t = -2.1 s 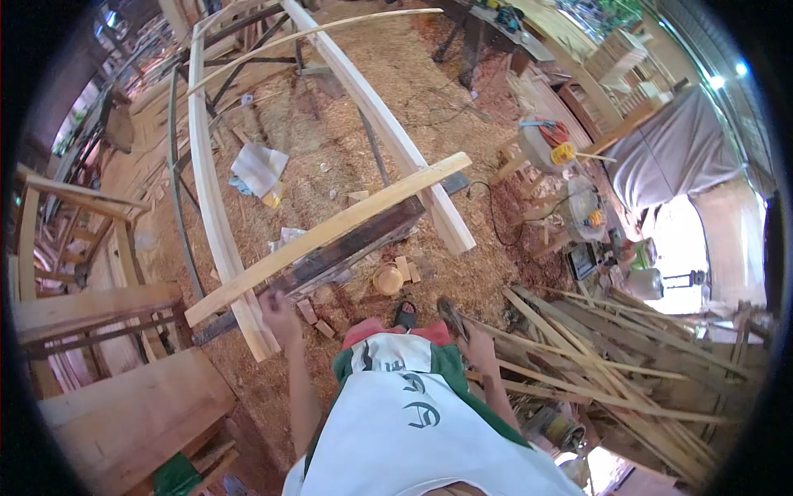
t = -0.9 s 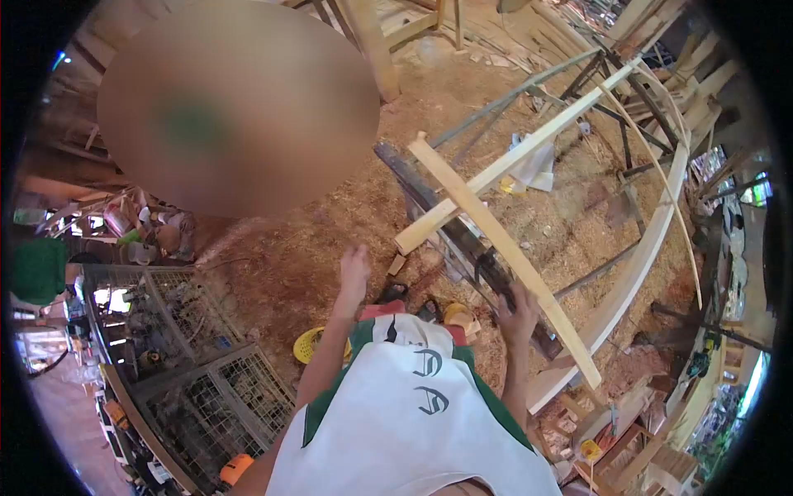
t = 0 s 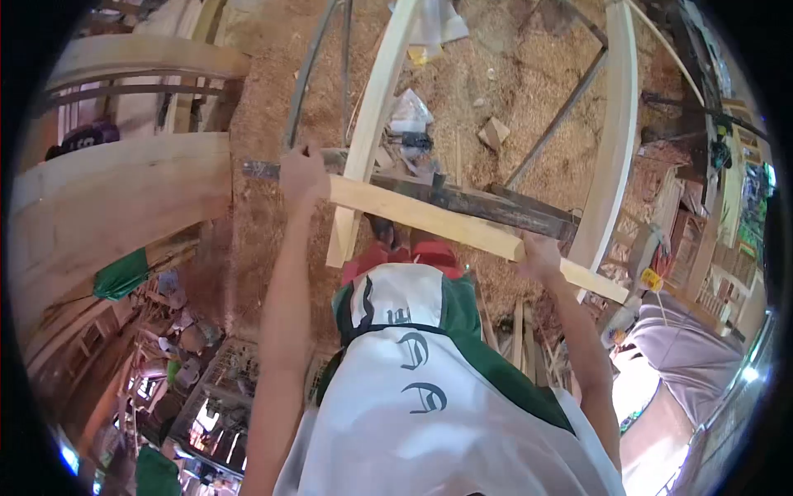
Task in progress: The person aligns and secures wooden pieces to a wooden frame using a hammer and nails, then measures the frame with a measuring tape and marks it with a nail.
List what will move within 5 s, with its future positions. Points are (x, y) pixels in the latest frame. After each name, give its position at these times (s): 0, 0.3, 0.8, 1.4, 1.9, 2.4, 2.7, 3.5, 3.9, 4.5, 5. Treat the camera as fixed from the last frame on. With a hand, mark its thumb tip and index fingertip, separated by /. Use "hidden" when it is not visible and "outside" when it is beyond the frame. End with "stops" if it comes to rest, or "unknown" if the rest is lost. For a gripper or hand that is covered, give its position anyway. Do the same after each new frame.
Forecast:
pale wooden slat: (458, 228) (449, 237) (414, 157) (292, 244) (279, 291) (268, 319) (248, 300) (102, 304) (77, 315) (86, 338) (107, 348)
left hand: (316, 144)/(308, 153) (311, 145)/(299, 150) (291, 243)/(298, 247) (313, 353)/(310, 350) (304, 386)/(300, 383) (315, 375)/(314, 373) (292, 370)/(293, 367) (173, 378)/(176, 377) (193, 369)/(197, 369) (138, 363)/(139, 362) (117, 336)/(118, 334)
right hand: (515, 263)/(524, 240) (515, 263)/(521, 236) (497, 270)/(498, 250) (355, 355)/(355, 332) (338, 362)/(337, 341) (319, 373)/(316, 353) (297, 345)/(299, 340) (122, 339)/(123, 336) (92, 343)/(93, 340) (91, 348)/(92, 342) (114, 358)/(114, 356)

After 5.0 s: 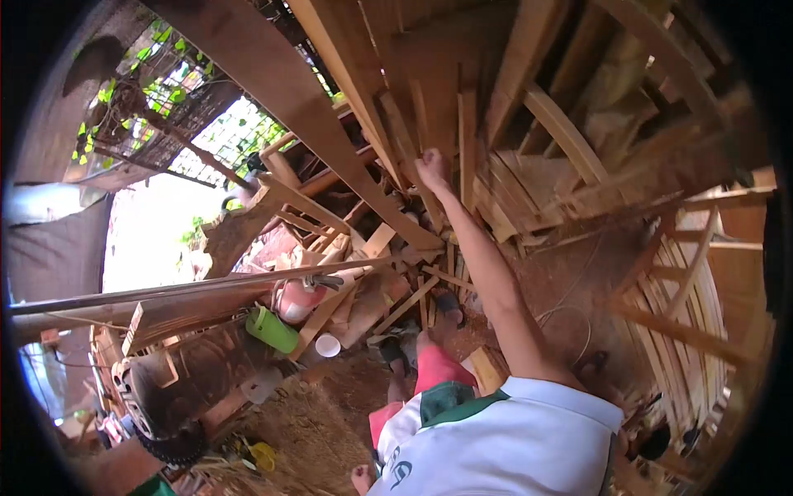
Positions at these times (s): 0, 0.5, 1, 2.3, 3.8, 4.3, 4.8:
tan wooden slat: (425, 155) (444, 207) (319, 448) outside outside outside outside
left hand: (366, 464)/(366, 465) (386, 457)/(392, 462) (328, 447)/(314, 440) outside outside stops
right hand: (416, 161)/(425, 155) (447, 194)/(449, 191) outside outside outside outside outside

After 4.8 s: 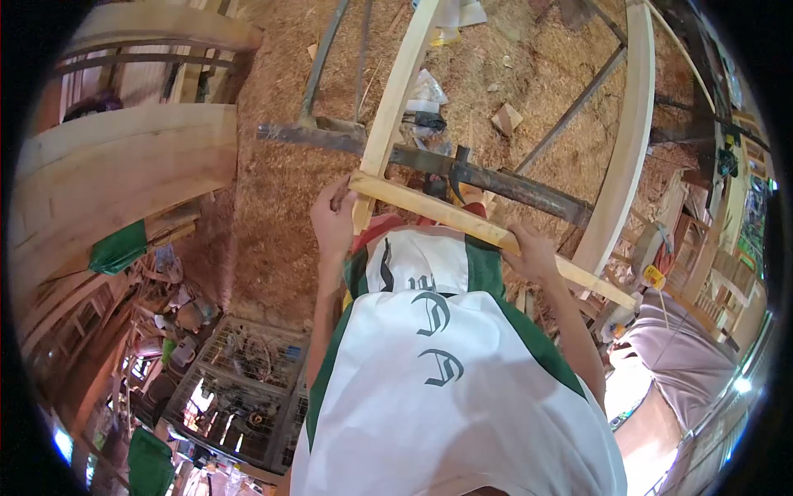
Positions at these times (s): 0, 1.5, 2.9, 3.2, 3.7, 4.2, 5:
tan wooden slat: (489, 232) (472, 239) (472, 229) (473, 222) (474, 218) (481, 216) (522, 203)
left hand: (353, 192)/(348, 177) (364, 189)/(353, 179) (368, 174)/(358, 165) (370, 169)/(358, 161) (370, 166)/(359, 164) (370, 164)/(360, 158) (383, 230)/(383, 211)
right hand: (506, 254)/(514, 227) (522, 253)/(518, 226) (532, 237)/(525, 210) (535, 233)/(528, 204) (536, 226)/(529, 200) (534, 229)/(530, 202) (405, 243)/(397, 226)

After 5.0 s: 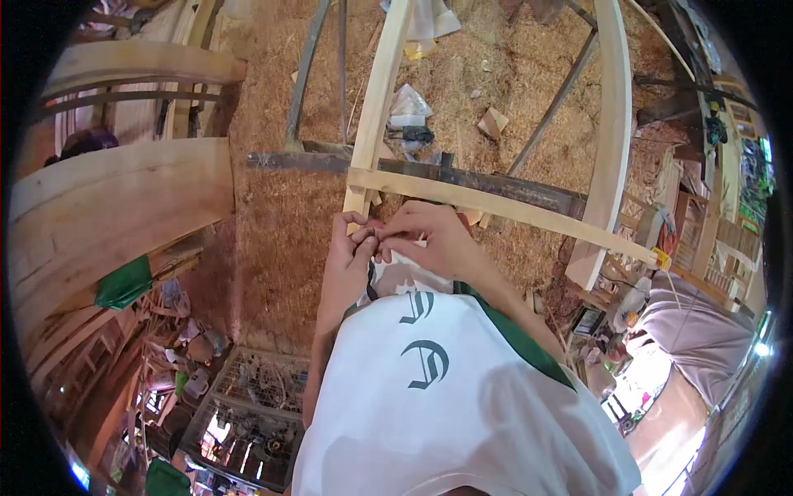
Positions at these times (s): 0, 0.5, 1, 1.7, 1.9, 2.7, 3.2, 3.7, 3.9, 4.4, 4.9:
claw hammer: (481, 179) (481, 179) (481, 179) (481, 179) (489, 178) (488, 140) (466, 155) (401, 193) (397, 193) (388, 199) (387, 196)
small metal nail: (375, 233) (386, 216) (395, 199) (342, 182) (353, 173) (353, 171) (355, 172) stops
left hand: (373, 240)/(371, 221) (371, 226)/(372, 205) (389, 204)/(389, 197) (338, 190)/(336, 182) (347, 182)/(348, 175) (349, 180)/(347, 172) (350, 184)/(347, 173) stops
right hand: (393, 249)/(384, 233) (407, 238)/(408, 229) (405, 207)/(399, 209) (459, 158)/(463, 145) (504, 185)/(496, 165) (509, 156)/(518, 145) (480, 201)/(488, 200) (432, 243)/(438, 220) (428, 246)/(435, 221) (419, 245)/(423, 219) (409, 238)/(418, 218)

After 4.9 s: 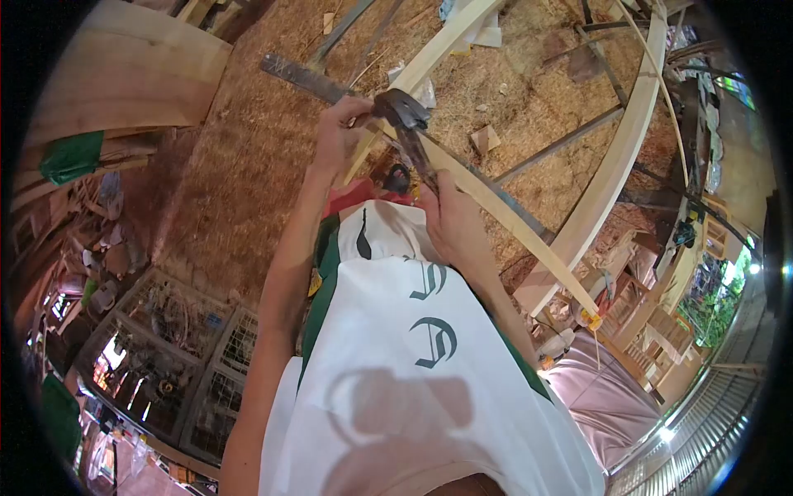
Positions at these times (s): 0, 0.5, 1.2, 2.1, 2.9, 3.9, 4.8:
claw hammer: (413, 143) (496, 158) (481, 166) (433, 129) (417, 148) (520, 257) (243, 104)
left hand: (377, 123)/(377, 108) (432, 195)/(432, 184) (471, 151)/(481, 131) (473, 162)/(477, 155) (476, 160)/(477, 152) (470, 147)/(472, 135) (111, 170)/(115, 156)
right hand: (421, 191)/(435, 177) (486, 210)/(491, 204) (434, 208)/(439, 192) (426, 176)/(438, 165) (413, 187)/(426, 186) (510, 288)/(519, 280) (207, 145)/(216, 141)

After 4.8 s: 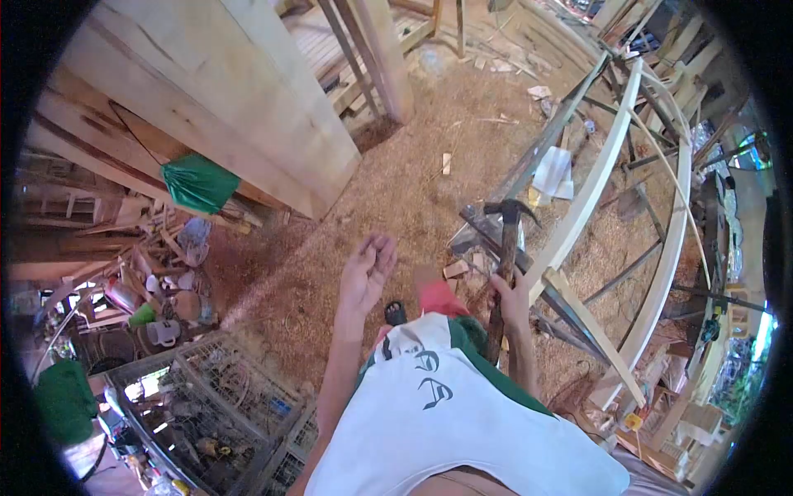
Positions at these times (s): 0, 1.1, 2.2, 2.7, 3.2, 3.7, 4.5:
claw hammer: (507, 254) (518, 112) (557, 4) outside outside hidden hidden
left hand: (371, 251)/(376, 240) (468, 39)/(470, 43) outside outside outside outside (604, 4)/(604, 5)
right hand: (493, 276)/(496, 275) (514, 104)/(519, 114) outside/(559, 2) outside (570, 15)/(571, 18) (573, 11)/(573, 14) (624, 57)/(629, 63)

